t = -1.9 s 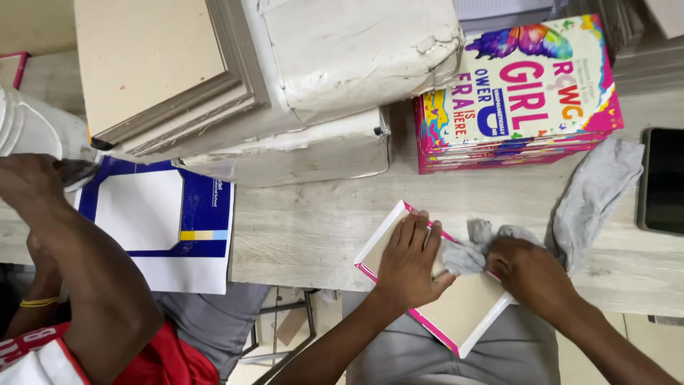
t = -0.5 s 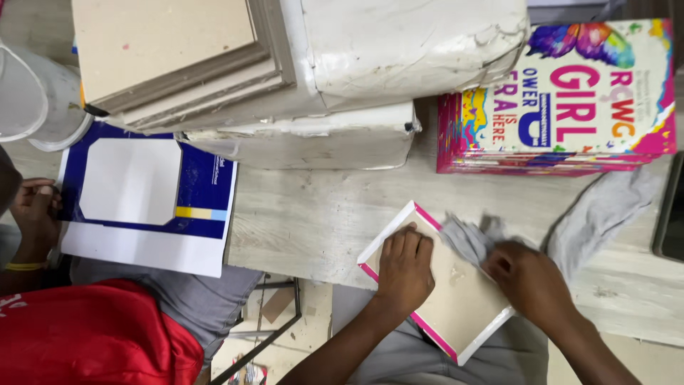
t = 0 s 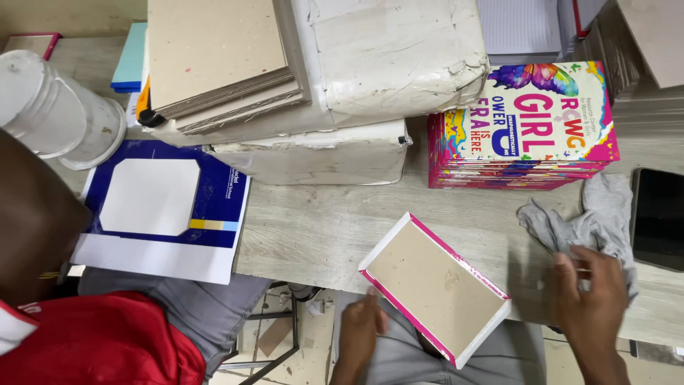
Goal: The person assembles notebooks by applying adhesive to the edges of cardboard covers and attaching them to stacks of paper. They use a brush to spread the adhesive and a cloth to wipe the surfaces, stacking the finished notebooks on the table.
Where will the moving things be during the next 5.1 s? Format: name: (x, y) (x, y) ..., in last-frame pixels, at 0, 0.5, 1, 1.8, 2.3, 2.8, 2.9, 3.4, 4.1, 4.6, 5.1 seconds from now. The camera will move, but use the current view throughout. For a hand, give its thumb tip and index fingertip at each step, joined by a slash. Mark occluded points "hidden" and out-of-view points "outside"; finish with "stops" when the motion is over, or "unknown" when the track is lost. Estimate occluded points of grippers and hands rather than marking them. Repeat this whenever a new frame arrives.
pink-edged cardboard cover: (434, 287) (455, 286) (507, 340) (522, 355) (517, 320) (457, 320) (461, 327) (432, 350) (422, 291) (431, 275) (433, 281)
left hand: (372, 287)/(384, 327) (430, 313)/(433, 310) (441, 297)/(443, 298) (467, 302)/(461, 310) (364, 291)/(459, 287) (443, 291)/(452, 288) (454, 293)/(464, 288) (451, 299)/(453, 303) (382, 225)/(381, 245) (411, 211)/(395, 225) (441, 237)/(423, 204)
right hand: (561, 260)/(574, 248) (451, 233)/(442, 242) (449, 298)/(464, 308) (463, 314)/(481, 326) (561, 262)/(554, 277) (501, 291)/(491, 259) (477, 301)/(458, 276) (472, 301)/(472, 303) (507, 232)/(474, 244) (477, 218)/(469, 223) (449, 244)/(469, 218)

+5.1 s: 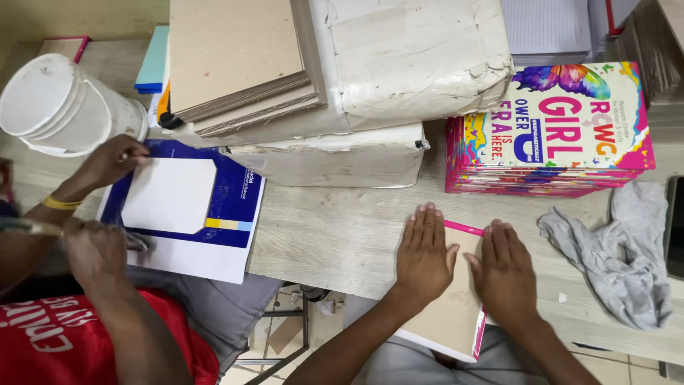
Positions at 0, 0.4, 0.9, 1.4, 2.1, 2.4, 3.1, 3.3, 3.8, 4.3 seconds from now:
pink-edged cardboard cover: (449, 291) (445, 295) (435, 298) (427, 294) (426, 294) (426, 296) (457, 302) (457, 311) (482, 332) (479, 337)
grey cloth: (618, 251) (618, 251) (598, 237) (567, 237) (596, 263) (648, 278) stops
left hand: (458, 245)/(439, 212) (457, 254)/(442, 224) (446, 261)/(445, 241) (442, 260)/(438, 249) (441, 258)/(433, 253) (432, 258)/(426, 237) (459, 255)/(453, 266) (461, 264)/(440, 279) (493, 298)/(455, 301) (494, 304)/(456, 308)
right hand: (466, 253)/(487, 227) (469, 264)/(481, 242) (493, 216)/(485, 213) (476, 261)/(478, 265) (501, 275)/(502, 282) (543, 253)/(563, 231) (488, 259)/(469, 234) (485, 269)/(466, 239) (506, 272)/(493, 289) (492, 281)/(508, 302)

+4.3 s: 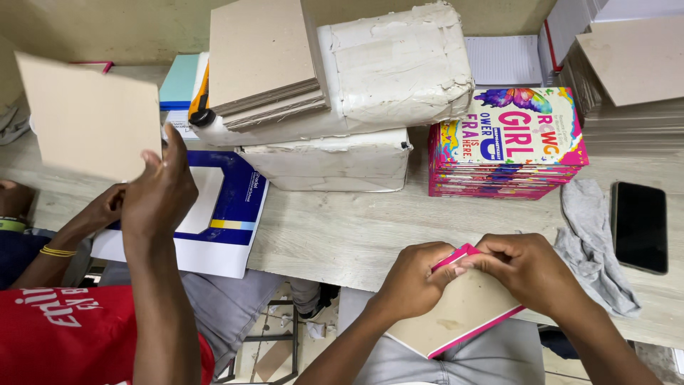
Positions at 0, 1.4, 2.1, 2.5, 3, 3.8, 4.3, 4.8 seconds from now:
pink-edged cardboard cover: (457, 302) (534, 327) (500, 295) (497, 286) (469, 328) (454, 338) (443, 313) (444, 278)
left hand: (467, 264)/(438, 274) (481, 272)/(487, 259) (415, 242)/(477, 268) (450, 264)/(434, 289) (475, 294)/(465, 303) (450, 271)/(429, 287) (412, 244)/(423, 260) (424, 241)/(428, 215)
right hand: (468, 258)/(482, 276) (496, 278)/(495, 286) (557, 267)/(549, 273) (577, 251)/(557, 246) (481, 293)/(482, 296) (491, 289)/(474, 259) (500, 284)/(490, 289) (482, 228)/(477, 233)

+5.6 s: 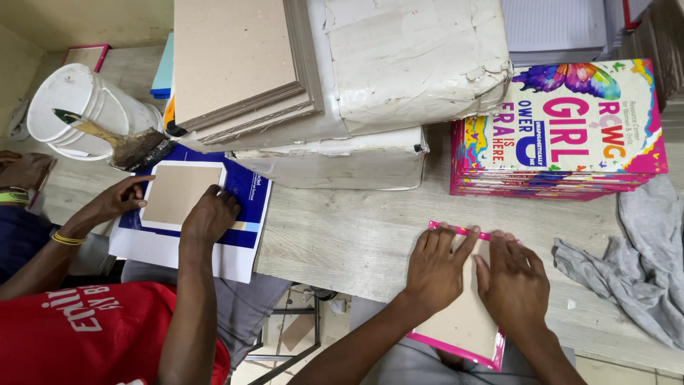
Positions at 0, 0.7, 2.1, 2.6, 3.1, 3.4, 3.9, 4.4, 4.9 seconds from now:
pink-edged cardboard cover: (462, 294) (420, 285) (415, 285) (417, 287) (488, 257) (492, 271) (526, 261) (486, 260) (488, 285)
grey cloth: (636, 262) (588, 244) (574, 283) (654, 296) stops
left hand: (462, 257)/(476, 229) (438, 282)/(463, 267) (433, 261)/(433, 240) (435, 255)/(427, 229) (439, 250)/(440, 247) (453, 282)/(458, 258) (500, 264)/(508, 262) (439, 230)/(448, 226) (408, 246)/(426, 250)
right hand: (478, 255)/(494, 232) (462, 246)/(456, 246) (541, 315)/(549, 297) (429, 313)/(425, 329) (540, 290)/(544, 263) (554, 257)/(524, 268) (538, 252)/(523, 255) (581, 264)/(559, 286) (579, 263)/(578, 296)

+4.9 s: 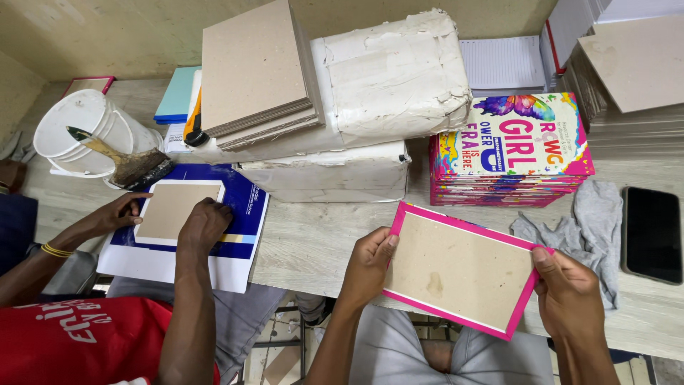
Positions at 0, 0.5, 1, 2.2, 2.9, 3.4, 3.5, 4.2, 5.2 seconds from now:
pink-edged cardboard cover: (465, 269) (465, 262) (453, 262) (465, 301) (447, 283) (502, 221) (512, 194) (512, 139) (507, 129)
cardboard cover with white paper flaps: (178, 212) (178, 212) (178, 212) (178, 212) (178, 212) (178, 212) (178, 212) (178, 212) (331, 256)
left hand: (396, 235)/(411, 240) (398, 236)/(414, 234) (383, 241)/(399, 233) (398, 243)/(401, 268) (369, 242)/(389, 262) (432, 249)/(431, 232) (439, 217)/(426, 190) (457, 184)/(425, 158) (320, 285)/(297, 301)
right hand: (537, 249)/(540, 278) (537, 248)/(510, 270) (511, 307)/(521, 336) (534, 253)/(522, 271) (510, 303)/(523, 340) (565, 259)/(546, 247) (590, 229)/(594, 200) (558, 178)/(597, 151) (558, 215)/(568, 208)

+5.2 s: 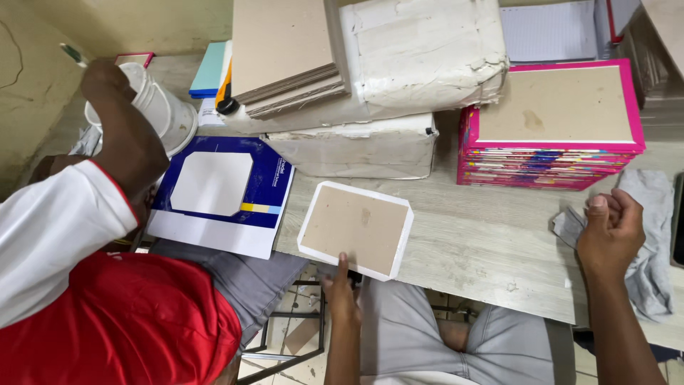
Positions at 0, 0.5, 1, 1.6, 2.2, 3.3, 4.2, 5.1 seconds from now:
grey cloth: (643, 246) (643, 246) (643, 246) (643, 246) (643, 246) (596, 235) (595, 234) (557, 199)
cardboard cover with white paper flaps: (355, 229) (346, 264) (462, 285) (477, 241) (475, 250) (446, 217) (446, 233) (438, 213)
left hand: (343, 255)/(320, 271) (347, 284)/(335, 273) (442, 265)/(451, 254) (442, 205)/(442, 195) (479, 238)/(488, 222) (471, 261)/(480, 246) (480, 262)/(482, 231) (480, 258)/(456, 231)
right hand: (600, 199)/(613, 192) (618, 194)/(613, 196) (493, 268)/(480, 242) (515, 229)/(519, 210) (513, 249)/(515, 226) (539, 271)/(531, 276) (503, 263)/(489, 251) (467, 225)/(463, 226)

